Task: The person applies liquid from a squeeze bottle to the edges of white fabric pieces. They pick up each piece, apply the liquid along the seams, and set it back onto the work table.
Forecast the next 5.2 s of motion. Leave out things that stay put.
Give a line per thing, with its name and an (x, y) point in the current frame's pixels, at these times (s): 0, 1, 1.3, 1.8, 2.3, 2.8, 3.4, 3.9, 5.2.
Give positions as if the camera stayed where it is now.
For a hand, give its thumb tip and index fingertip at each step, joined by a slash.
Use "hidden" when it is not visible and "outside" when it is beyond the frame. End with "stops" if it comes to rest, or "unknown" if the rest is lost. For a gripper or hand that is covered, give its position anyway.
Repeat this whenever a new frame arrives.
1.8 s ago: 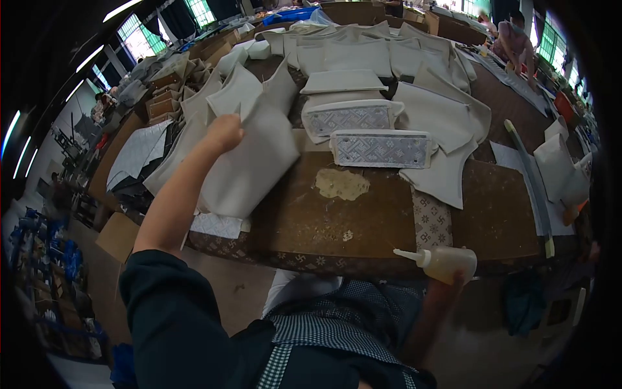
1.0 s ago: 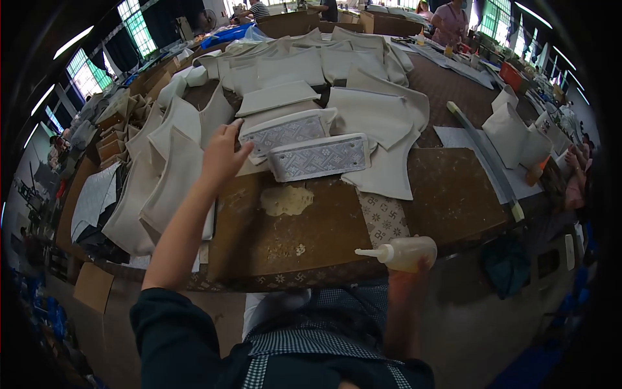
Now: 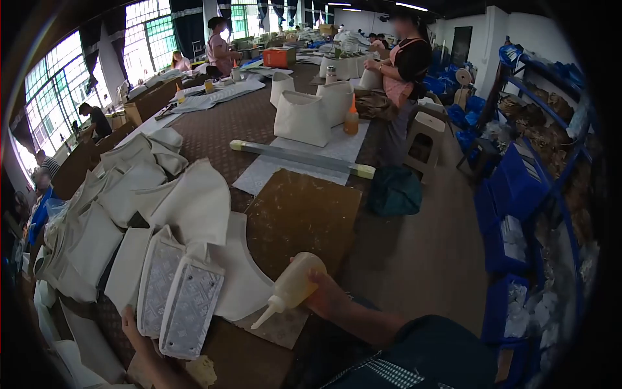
translucent squeeze bottle of glue: (296, 282) (351, 276) (346, 286) (328, 298) (291, 323) (310, 314) (314, 326) (298, 326) (275, 355)
white fabric bag shell: (127, 267) (154, 331) (206, 381) (192, 374) outside outside outside stops
white bag shell with patterned base: (192, 306) (241, 247) stops
white bag shell with patterned base: (158, 284) (196, 248) stops
left hand: (126, 307)/(135, 308) (166, 377)/(170, 371) outside outside outside (240, 388)/(236, 375) outside outside outside
right hand: (311, 270)/(296, 263) (366, 262)/(345, 257) (362, 271)/(334, 270) (342, 283)/(316, 278) (300, 309)/(283, 308) (323, 297)/(302, 301) (325, 310)/(307, 308) (310, 326)/(294, 292) (282, 364)/(261, 327)

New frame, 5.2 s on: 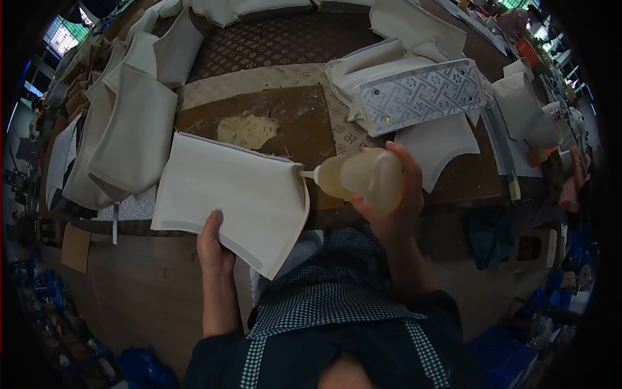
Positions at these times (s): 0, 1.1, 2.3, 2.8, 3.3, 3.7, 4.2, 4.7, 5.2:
translucent squeeze bottle of glue: (360, 179) (379, 207) (344, 245) (389, 215) (421, 195) (442, 144) (436, 121) (422, 141) (415, 179)
white fabric bag shell: (235, 197) (232, 195) (236, 193) (231, 188) (249, 143) (262, 175) (268, 167) stops
left hand: (214, 212)/(219, 202) (212, 215)/(216, 204) (211, 211)/(216, 200) (180, 215)/(150, 209) (232, 136)/(238, 121) (263, 136)/(272, 126) (265, 133)/(280, 120) (265, 133)/(279, 121) (271, 124)/(279, 114)
right hand: (349, 195)/(391, 144) (388, 216)/(408, 175) (361, 247)/(358, 215) (415, 217)/(398, 188) (448, 201)/(430, 170) (466, 157)/(463, 118) (455, 127)/(463, 95) (442, 145)/(445, 110) (431, 188)/(439, 147)

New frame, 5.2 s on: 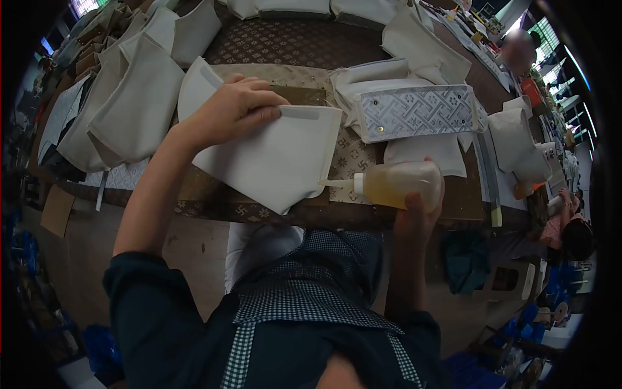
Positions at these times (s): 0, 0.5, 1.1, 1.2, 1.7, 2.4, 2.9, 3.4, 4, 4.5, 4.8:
translucent squeeze bottle of glue: (400, 185) (399, 200) (461, 205) (459, 209) (451, 231) (433, 203) (417, 202) (396, 190) (380, 179) (378, 179) (373, 193)
white fabric bag shell: (264, 151) (274, 143) (295, 122) (297, 119) (298, 116) (243, 114) (238, 130) (250, 150) (249, 152) stops
left hand: (275, 113)/(284, 106) (285, 100)/(285, 98) (286, 57)/(285, 68) (284, 55)/(285, 68) (270, 44)/(273, 58) (238, 56)/(234, 65) (237, 106)/(240, 112) (217, 147)/(220, 137) (223, 155)/(218, 146) (222, 156)/(218, 148) (221, 159)/(217, 151)
right hand: (415, 193)/(427, 160) (413, 212)/(429, 179) (473, 234)/(500, 185) (465, 241)/(503, 194) (424, 266)/(498, 229) (453, 214)/(442, 187) (438, 212)/(429, 183) (404, 197)/(425, 177) (367, 190)/(410, 160) (386, 182)/(403, 164) (386, 197)/(391, 181)

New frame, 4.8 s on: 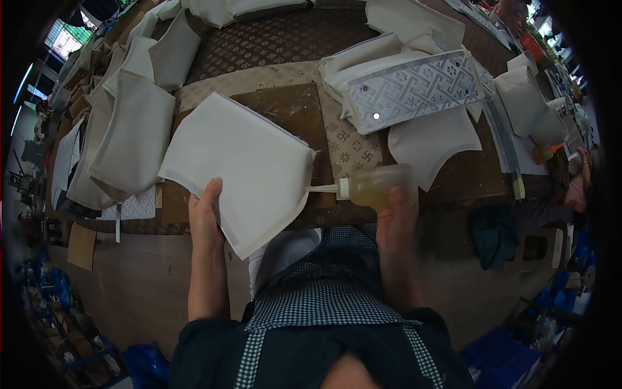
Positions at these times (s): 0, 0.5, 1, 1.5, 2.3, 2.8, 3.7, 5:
translucent squeeze bottle of glue: (379, 187) (378, 205) (368, 219) (338, 244) (409, 198) (443, 184) (430, 107) (419, 162)
white fabric bag shell: (240, 168) (243, 169) (241, 166) (241, 167) (247, 138) (273, 127) (267, 140) (274, 131)
left hand: (216, 179)/(213, 170) (216, 180)/(214, 170) (218, 177)/(218, 166) (218, 178)/(219, 167) (233, 178)/(238, 155) (268, 104)/(274, 92) (272, 111)/(290, 90) (284, 91)/(286, 79)
right hand: (392, 190)/(398, 170) (392, 212)/(391, 190) (383, 226)/(387, 195) (356, 248)/(359, 207) (432, 207)/(420, 177) (465, 196)/(455, 165) (445, 112)/(465, 81) (432, 169)/(451, 138)

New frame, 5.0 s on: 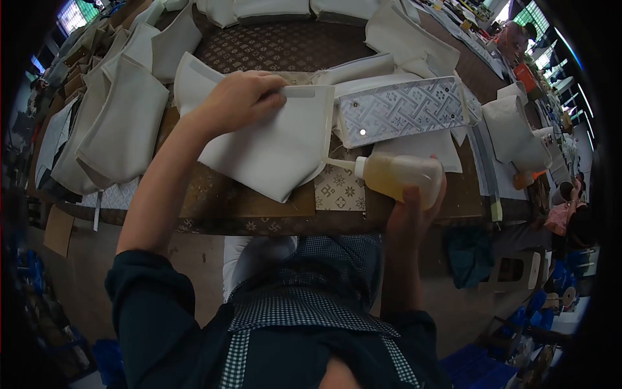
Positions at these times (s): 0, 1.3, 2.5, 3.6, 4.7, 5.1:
translucent squeeze bottle of glue: (400, 178) (373, 197) (385, 213) (391, 211) (293, 102) (302, 84)
white fabric bag shell: (264, 136) (260, 133) (197, 37) (207, 51) stops
white bag shell with patterned base: (400, 110) (400, 110) (400, 110) (399, 77) (238, 151) (237, 127)
left hand: (279, 98)/(282, 87) (282, 92)/(283, 83) (183, 15)/(182, 12) (359, 106)/(366, 34) (214, 197)/(220, 185) (221, 161)/(223, 152)
right hand: (413, 185)/(433, 158) (378, 202)/(407, 185) (402, 220)/(399, 205) (409, 218)/(405, 194) (314, 97)/(309, 88) (322, 80)/(315, 73)

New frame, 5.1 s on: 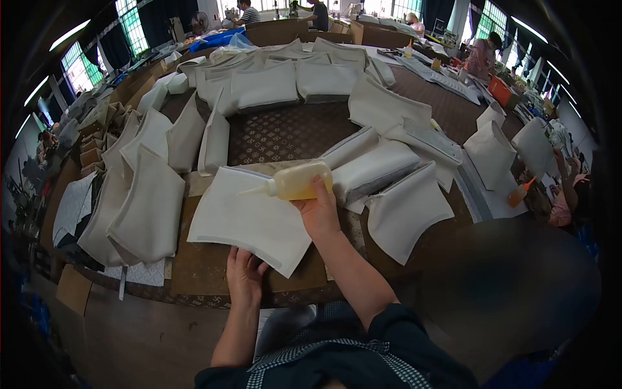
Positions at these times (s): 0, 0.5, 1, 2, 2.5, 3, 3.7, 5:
translucent squeeze bottle of glue: (301, 181) (363, 224) (350, 227) (354, 229) (357, 245) (356, 261) (334, 292) (406, 248)
white bag shell with patterned base: (253, 219) (247, 244) (245, 249) (245, 249) (244, 248) (244, 251) (244, 247) (260, 230)
left hand: (244, 248)/(243, 240) (234, 263)/(241, 256) (232, 267)/(240, 262) (233, 269)/(241, 264) (234, 270)/(240, 266) (235, 270)/(241, 265) (235, 266)/(241, 261) (244, 204)/(252, 198)
right hand: (316, 176)/(310, 168) (380, 222)/(373, 205) (344, 235)/(373, 204) (358, 232)/(375, 203) (363, 246)/(377, 219) (365, 262)/(372, 238) (345, 292)/(343, 272) (421, 251)/(415, 227)

